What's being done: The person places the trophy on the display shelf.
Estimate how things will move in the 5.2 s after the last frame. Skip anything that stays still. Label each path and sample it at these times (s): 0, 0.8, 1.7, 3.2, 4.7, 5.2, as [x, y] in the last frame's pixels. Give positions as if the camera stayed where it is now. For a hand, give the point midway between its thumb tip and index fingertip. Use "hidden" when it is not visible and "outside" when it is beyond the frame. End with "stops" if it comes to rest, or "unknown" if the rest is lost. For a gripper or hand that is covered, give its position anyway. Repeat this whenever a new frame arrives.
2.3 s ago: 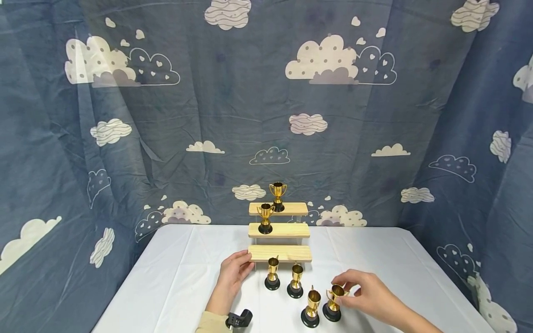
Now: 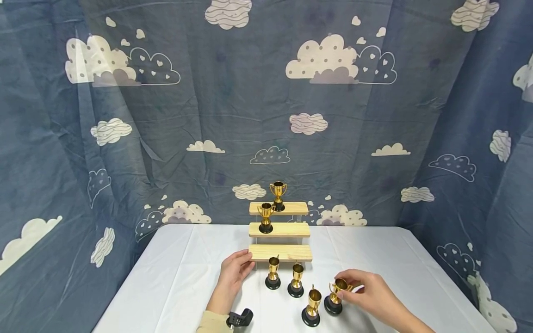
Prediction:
small gold trophy with black base: [336, 297] [335, 288] [332, 282] [328, 266] [318, 244] [314, 238]
right hand: [342, 284] [339, 276] [337, 270] [333, 255] [323, 234] [320, 227]

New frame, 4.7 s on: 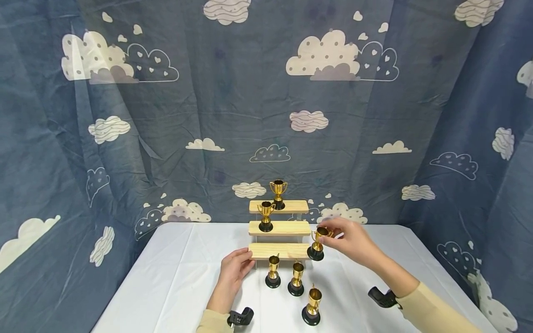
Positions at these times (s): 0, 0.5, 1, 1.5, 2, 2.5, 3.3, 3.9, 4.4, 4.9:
small gold trophy with black base: [318, 243] [314, 237] [308, 229] [301, 224] [295, 217] stops
right hand: [324, 233] [320, 226] [313, 218] [306, 213] [299, 207] [297, 206] [297, 206] [299, 206] [307, 200] [313, 199]

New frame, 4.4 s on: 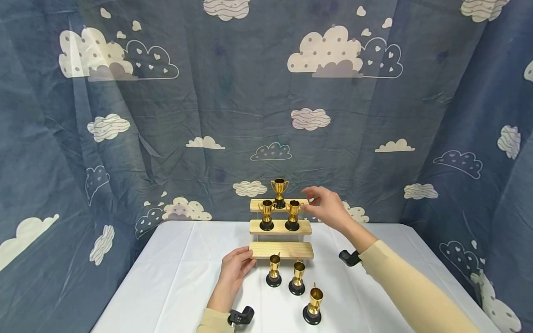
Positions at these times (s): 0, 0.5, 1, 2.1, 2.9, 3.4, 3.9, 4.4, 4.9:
right hand: [308, 199] [314, 199] [310, 208] [288, 248] [284, 257] stops

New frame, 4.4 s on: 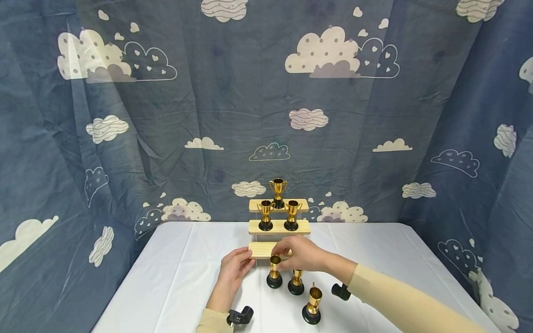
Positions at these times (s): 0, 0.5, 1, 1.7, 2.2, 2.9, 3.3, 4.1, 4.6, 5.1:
small gold trophy with black base: [274, 272] [275, 268] [276, 265] [277, 260] [275, 253] [271, 239] [267, 237] [262, 238] stops
right hand: [282, 260] [282, 257] [283, 254] [284, 249] [282, 242] [279, 229] [274, 227] [268, 227] [266, 231] [269, 232]

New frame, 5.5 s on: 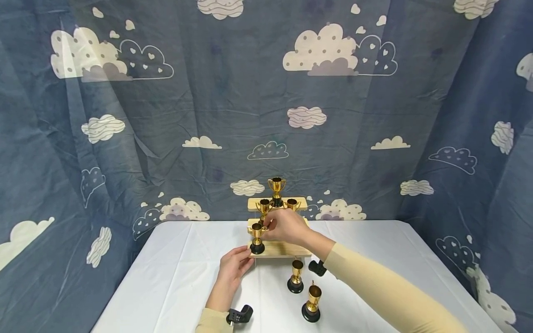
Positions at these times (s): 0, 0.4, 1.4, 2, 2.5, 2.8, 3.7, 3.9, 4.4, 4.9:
right hand: [271, 231] [278, 229] [295, 248] [301, 261] [300, 269] [300, 271] [303, 267] [303, 266] stops

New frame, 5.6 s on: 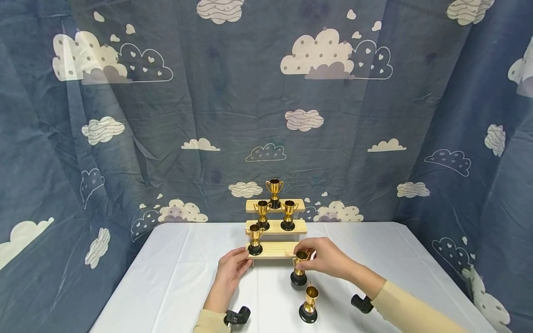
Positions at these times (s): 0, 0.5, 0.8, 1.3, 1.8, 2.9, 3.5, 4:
small gold trophy with black base: [300, 268] [299, 266] [298, 262] [294, 257] [290, 250] [282, 240] [277, 240] [275, 240]
right hand: [302, 260] [302, 256] [301, 253] [298, 248] [293, 240] [284, 231] [280, 231] [278, 230]

